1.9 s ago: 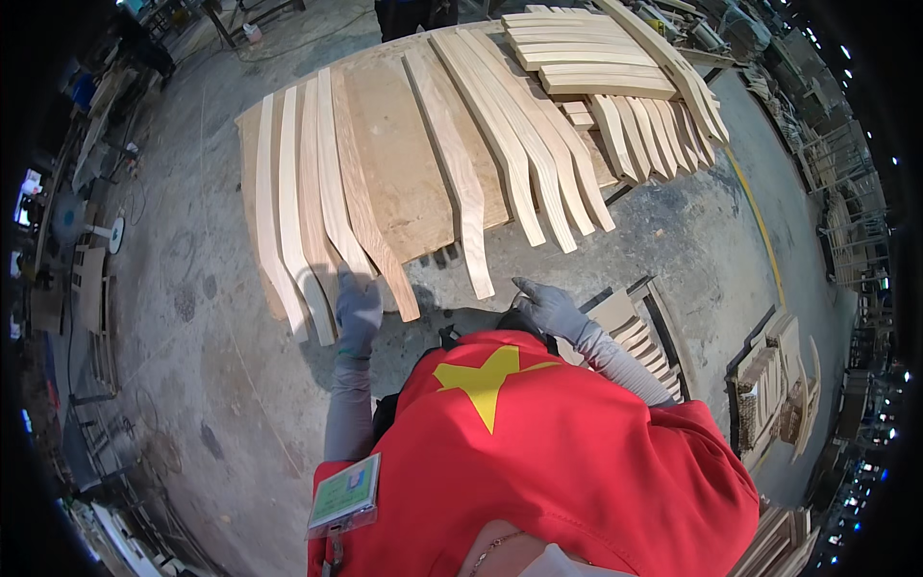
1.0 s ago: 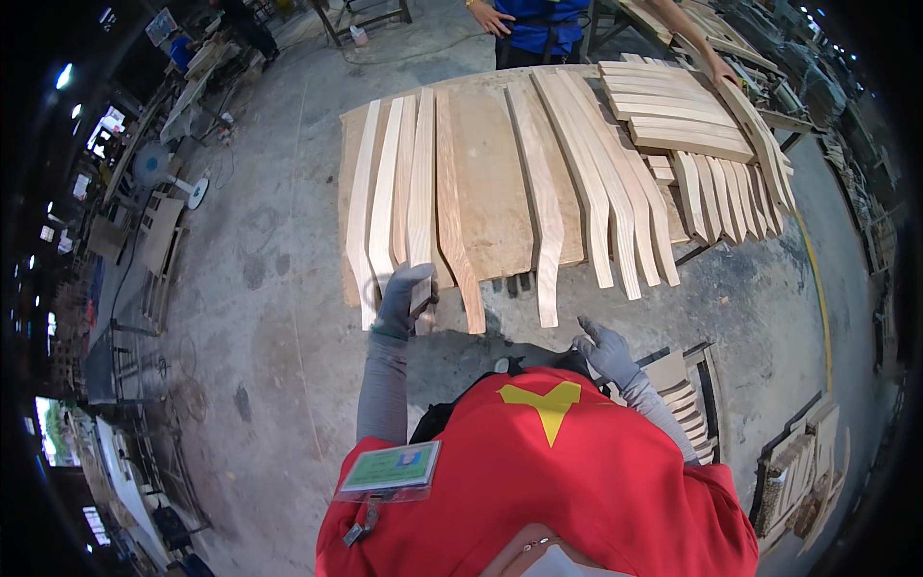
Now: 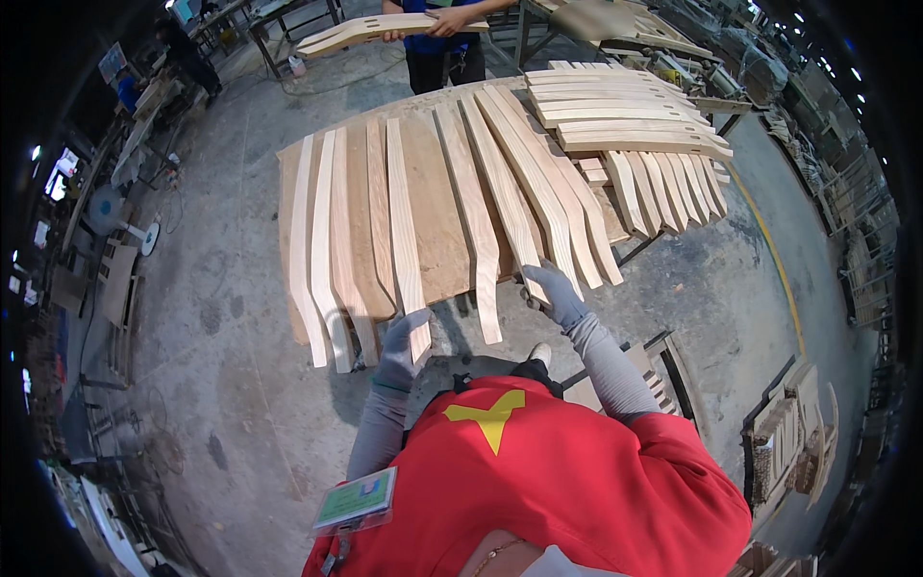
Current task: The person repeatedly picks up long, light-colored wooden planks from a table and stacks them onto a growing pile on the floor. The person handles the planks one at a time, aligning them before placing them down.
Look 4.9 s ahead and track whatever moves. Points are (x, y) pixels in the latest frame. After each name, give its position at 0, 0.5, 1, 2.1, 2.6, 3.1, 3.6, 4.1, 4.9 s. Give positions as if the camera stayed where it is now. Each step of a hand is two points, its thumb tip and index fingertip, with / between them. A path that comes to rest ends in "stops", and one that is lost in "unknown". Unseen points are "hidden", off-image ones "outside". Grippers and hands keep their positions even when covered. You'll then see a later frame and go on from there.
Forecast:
curved pale wooden plank: (402, 231) (412, 220) (422, 221) (422, 221) (422, 221) (422, 221) (422, 221) (411, 228) (399, 241)
curved pale wooden plank: (500, 188) (504, 183) (503, 171) (497, 175) (500, 179) (513, 196) (505, 188) (505, 188) (475, 208)
left hand: (432, 347)/(427, 316) (466, 331)/(423, 310) (342, 160)/(298, 130) (223, 89)/(222, 47) (409, 372)/(390, 327) (451, 377)/(436, 348) (453, 356)/(437, 324) (442, 319)/(403, 299) (417, 320)/(425, 320)
right hand: (526, 268)/(520, 265) (526, 305)/(546, 258) (521, 290)/(550, 251) (517, 289)/(536, 249) (513, 286)/(542, 251) (531, 315)/(556, 287) (520, 312)/(542, 276) (487, 300)/(514, 267) (501, 299)/(514, 261)

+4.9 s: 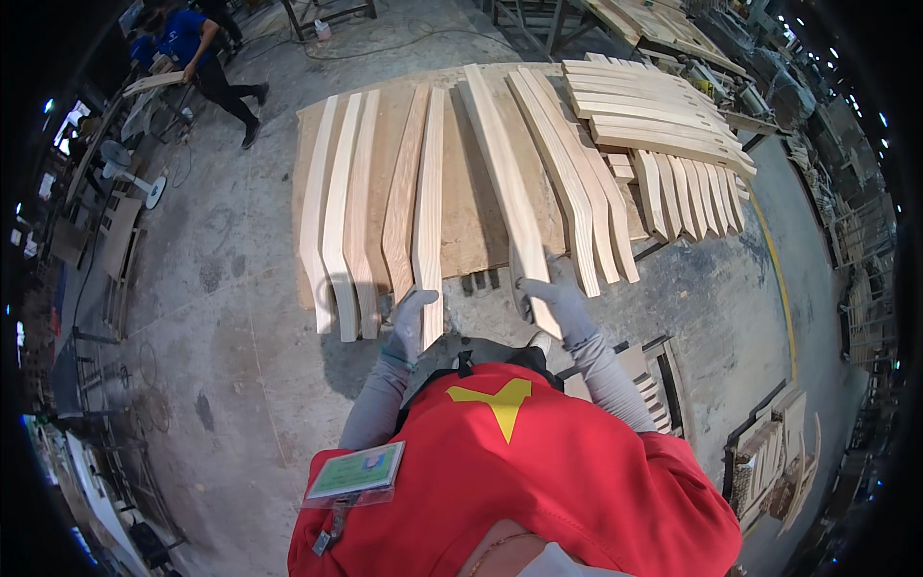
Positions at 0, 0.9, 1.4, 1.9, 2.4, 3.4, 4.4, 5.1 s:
curved pale wooden plank: (428, 209) (444, 222) (445, 213) (478, 192) (668, 202) (711, 123) stops
curved pale wooden plank: (508, 188) (483, 218) (468, 211) (498, 191) (675, 194) (721, 115) stops
left hand: (433, 293)/(441, 295) (474, 331)/(484, 316) (465, 348)/(473, 328) (534, 340)/(548, 337) (520, 240)/(525, 213) (532, 316)/(509, 314) (401, 178)/(394, 161) (461, 264)/(458, 243)
right hand: (523, 283)/(538, 246) (485, 313)/(480, 305) (468, 285)/(493, 253) (461, 192)/(482, 163) (646, 247)/(647, 197) (691, 109)/(702, 100) (657, 381)/(682, 378) (558, 443)/(578, 440)

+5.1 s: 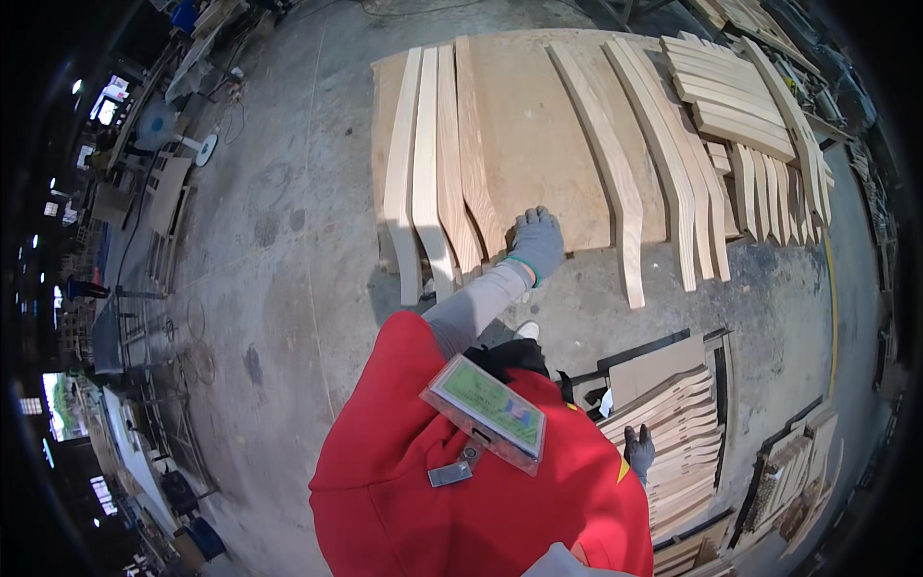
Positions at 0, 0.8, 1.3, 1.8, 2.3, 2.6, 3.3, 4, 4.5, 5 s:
curved slotted wooden plank: hidden hidden hidden hidden (658, 435) (658, 435) (678, 458) (703, 542) (738, 436) (682, 326)
curved slotted wooden plank: hidden hidden hidden hidden (659, 443) (659, 442) (676, 467) (712, 542) (744, 442) (700, 328)
curved slotted wooden plank: hidden hidden hidden hidden (660, 450) (659, 450) (674, 477) (723, 541) (755, 456) (722, 333)
left hand: (546, 239)/(543, 217) (564, 384)/(572, 362) (632, 368)/(639, 355) (645, 391)/(650, 382) (607, 438)/(606, 428) (622, 457)/(625, 453) (634, 492)/(626, 506) (710, 564)/(762, 541) (853, 394)/(851, 383) (752, 226)/(691, 198)
right hand: (625, 427)/(643, 425) (551, 482)/(559, 480) (581, 484)/(577, 487) (608, 488)/(587, 491) (606, 489)/(599, 475) (599, 484)/(594, 473) (619, 488)/(617, 492) (677, 515)/(680, 501) (730, 488)/(725, 472) (733, 390)/(716, 375)

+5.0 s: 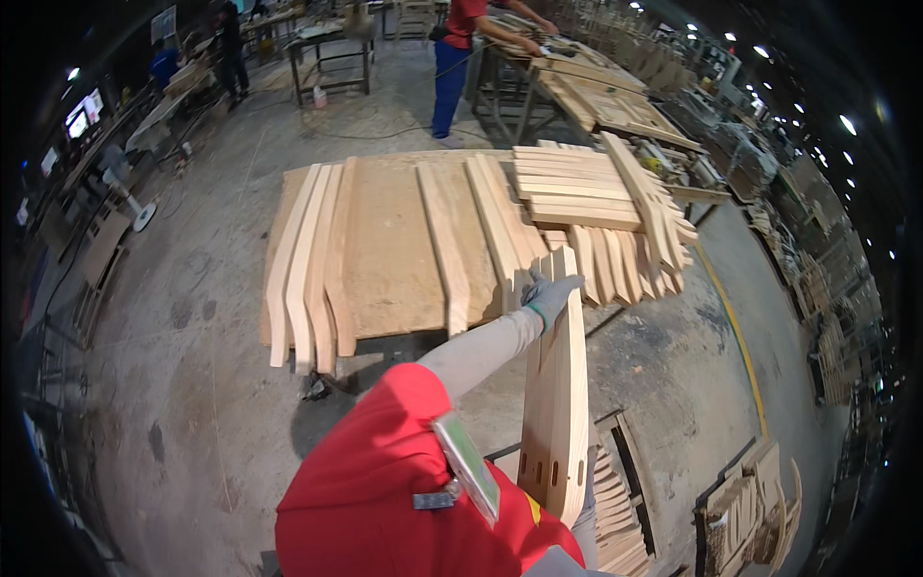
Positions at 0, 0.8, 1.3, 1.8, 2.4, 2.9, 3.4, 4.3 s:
curved pinkish wooden plank: (447, 245) (447, 245) (447, 245) (447, 245) (447, 245) (447, 245) (452, 264) (470, 256)
curved slotted wooden plank: (538, 397) (390, 266) (374, 273) (376, 263) (366, 263) stops
curved slotted wooden plank: (557, 397) (399, 265) (398, 266) (398, 259) (385, 262) stops
curved slotted wooden plank: (575, 394) (421, 253) (430, 252) (421, 254) (411, 264) stops
left hand: (583, 290)/(531, 282) (380, 248)/(402, 247) (363, 284)/(358, 291) (400, 378)/(400, 370) (392, 391)/(396, 381) (371, 388)/(356, 375) (383, 363)/(382, 354) (360, 331)/(372, 339)
right hand: (588, 436)/(569, 428) (417, 254)/(439, 226) (426, 312)/(433, 281) (409, 326)/(421, 299) (450, 379)/(447, 354) (487, 389)/(488, 363) (453, 346)/(453, 327) (494, 328)/(481, 332)

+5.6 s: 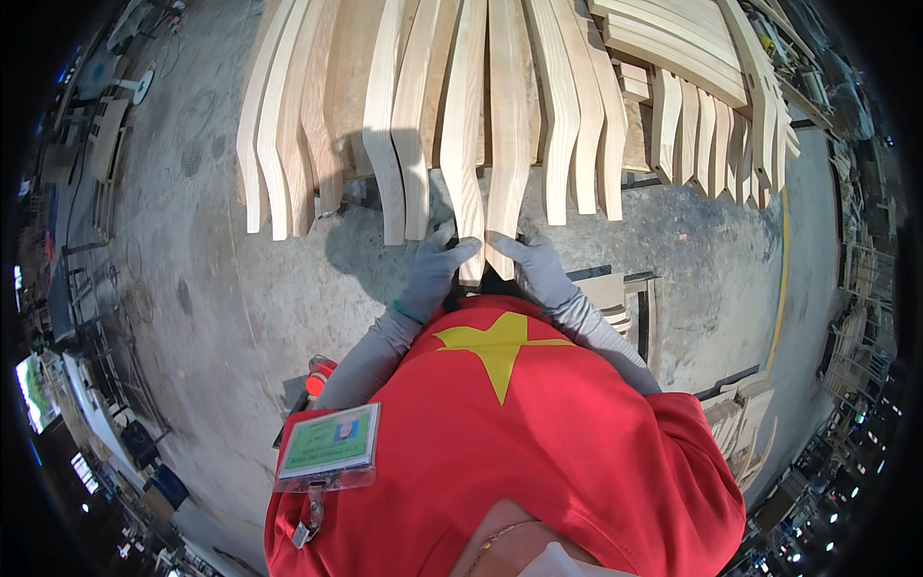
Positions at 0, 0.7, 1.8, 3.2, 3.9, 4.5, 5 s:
curved pinkish wooden plank: (509, 123) (508, 98) (507, 88) (736, 55) (740, 70) stops
curved slotted wooden plank: (460, 123) (462, 96) (479, 89) (721, 57) (725, 67) stops
curved slotted wooden plank: (378, 108) (378, 108) (378, 108) (378, 108) (370, 77) (410, 68) (483, 93)
curved pale wooden plank: (558, 87) (558, 87) (558, 87) (558, 87) (546, 59) (535, 64) (507, 99)
left hand: (472, 246)/(474, 229) (475, 269)/(489, 257) (440, 266)/(438, 237) (367, 249)/(351, 236) (404, 205)/(388, 185) (408, 203)/(422, 187) (478, 232)/(489, 215)
right hand: (500, 236)/(495, 220) (488, 236)/(475, 221) (463, 121)/(508, 79) (711, 45)/(724, 44) (543, 204)/(571, 162) (541, 177)/(559, 150) (503, 224)/(511, 191)

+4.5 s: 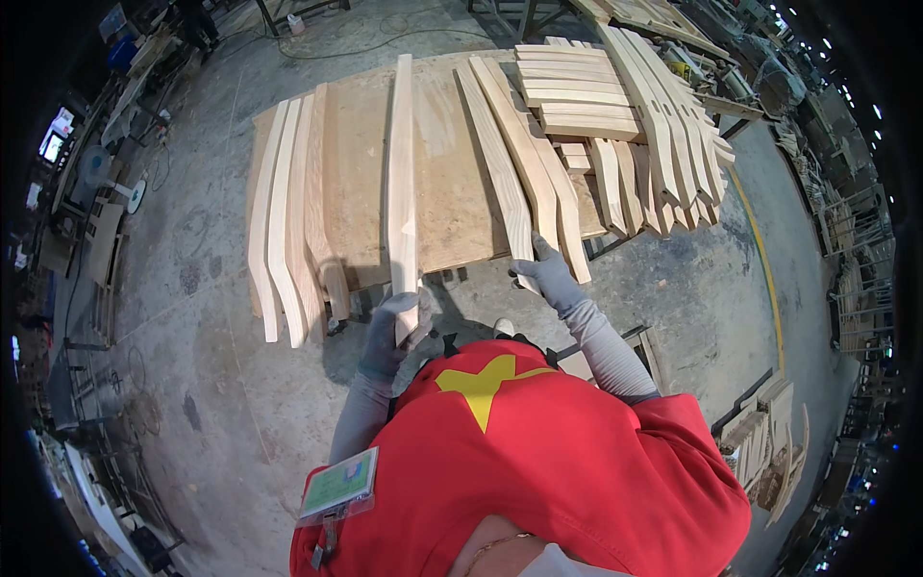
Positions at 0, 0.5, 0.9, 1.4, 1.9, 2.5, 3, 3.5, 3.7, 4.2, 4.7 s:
curved slotted wooden plank: (402, 188) (462, 200) (460, 200) (460, 207) (458, 200) (448, 208) (448, 206) (453, 191) (461, 191) (532, 147) (612, 115)
curved pale wooden plank: (499, 166) (481, 202) (478, 202) (479, 204) (488, 199) (491, 201) (486, 198) (475, 190) (479, 191) (547, 149) (626, 115)
left hand: (414, 301)/(423, 287) (475, 321)/(482, 306) (480, 300)/(491, 297) (457, 289)/(483, 282) (460, 298)/(479, 292) (480, 314)/(486, 306) (486, 329)/(477, 302) (485, 331)/(460, 303) (456, 343)/(439, 317) (384, 342)/(366, 322) (401, 370)/(377, 356)
right hand: (520, 265)/(531, 238) (494, 310)/(497, 282) (505, 294)/(491, 286) (501, 286)/(476, 286) (531, 289)/(504, 290) (505, 308)/(499, 296) (511, 307)/(504, 285) (460, 235)/(489, 195) (447, 204)/(480, 163) (535, 119)/(548, 101) (602, 80)/(609, 77)

